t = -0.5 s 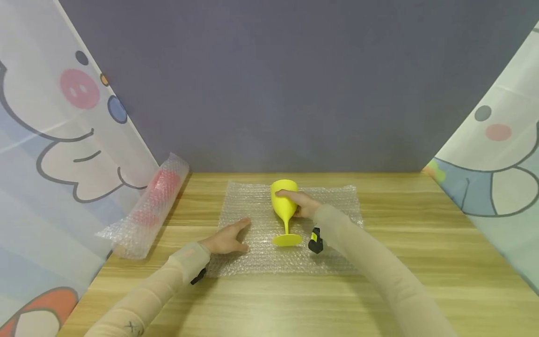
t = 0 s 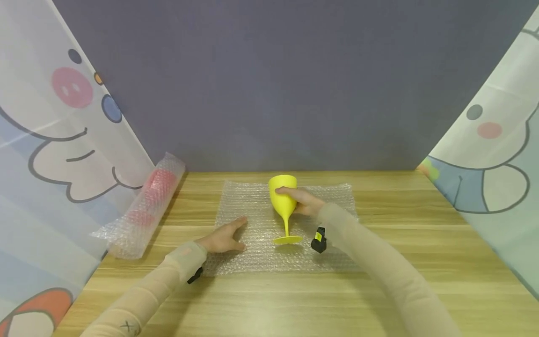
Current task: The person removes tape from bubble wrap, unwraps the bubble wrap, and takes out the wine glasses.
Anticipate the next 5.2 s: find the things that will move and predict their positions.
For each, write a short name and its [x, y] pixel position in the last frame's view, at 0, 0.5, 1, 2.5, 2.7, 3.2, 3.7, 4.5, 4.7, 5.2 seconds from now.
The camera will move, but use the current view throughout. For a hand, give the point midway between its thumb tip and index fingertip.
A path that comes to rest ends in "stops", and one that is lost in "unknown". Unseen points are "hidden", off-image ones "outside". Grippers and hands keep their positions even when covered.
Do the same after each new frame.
yellow plastic wine glass: [285, 205] [293, 201] [299, 200] [334, 185] [339, 184] [354, 179] [372, 175] [398, 171] [403, 170] [413, 169]
right hand: [276, 193] [284, 190] [291, 189] [337, 174] [343, 171] [359, 166] [377, 162] [404, 159] [411, 159] [423, 158]

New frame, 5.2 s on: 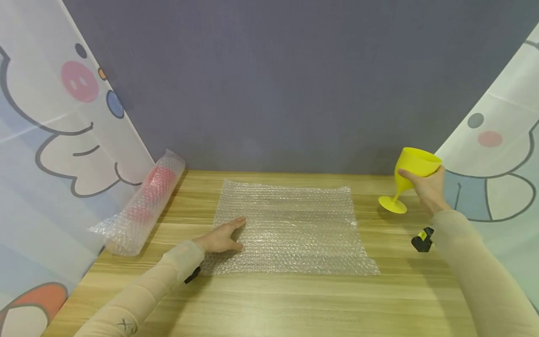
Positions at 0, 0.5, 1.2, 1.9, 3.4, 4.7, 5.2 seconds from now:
yellow plastic wine glass: [412, 174] [425, 177] [427, 177] stops
right hand: [422, 164] [436, 168] [439, 169] [443, 169] [442, 175] [440, 179] [436, 200]

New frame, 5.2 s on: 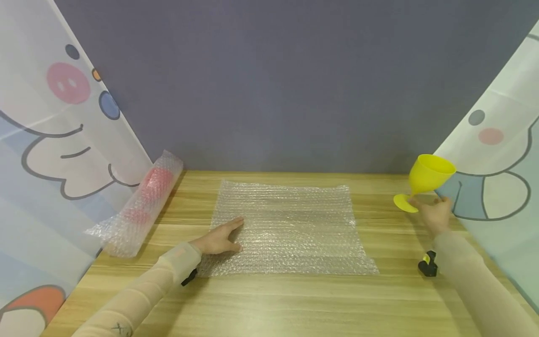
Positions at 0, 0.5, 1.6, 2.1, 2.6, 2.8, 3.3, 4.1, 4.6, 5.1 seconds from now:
clear bubble wrap sheet: [286, 226] [286, 226] [286, 225] [290, 215] [290, 207] stops

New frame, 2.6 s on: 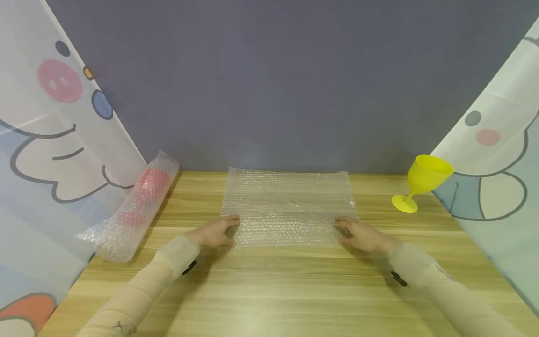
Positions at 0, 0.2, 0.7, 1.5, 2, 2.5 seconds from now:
right hand: [339, 236] [338, 234] [338, 233] [335, 232] [327, 233] [322, 234]

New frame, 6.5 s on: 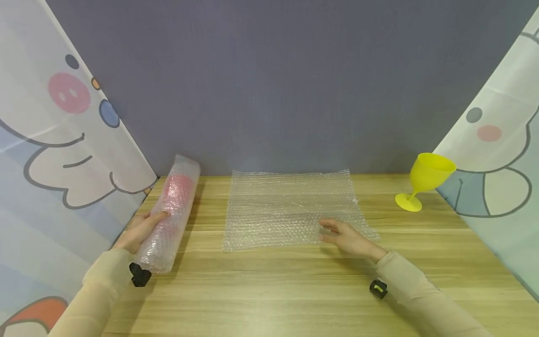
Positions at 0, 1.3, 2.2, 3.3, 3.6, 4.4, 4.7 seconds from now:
pink wine glass in bubble wrap: [169, 214] [223, 217] [258, 227] [288, 232] [294, 233] [299, 235] [299, 235]
left hand: [157, 216] [213, 218] [248, 226] [278, 231] [289, 235] [296, 236] [294, 236]
right hand: [322, 231] [318, 234] [288, 228] [300, 230] [308, 230] [313, 231] [313, 232]

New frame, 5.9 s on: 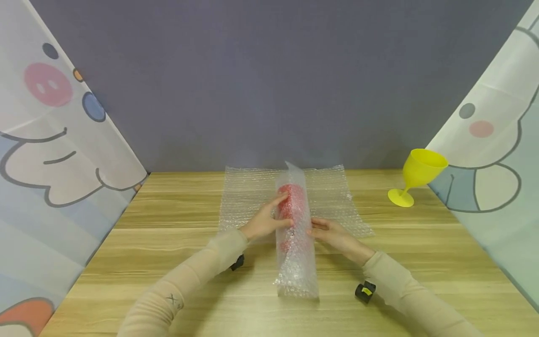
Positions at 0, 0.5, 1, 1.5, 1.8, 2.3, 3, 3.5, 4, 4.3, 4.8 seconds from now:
right hand: [309, 228] [313, 223] [313, 213] [302, 209] [296, 212] [294, 216] [296, 217] stops

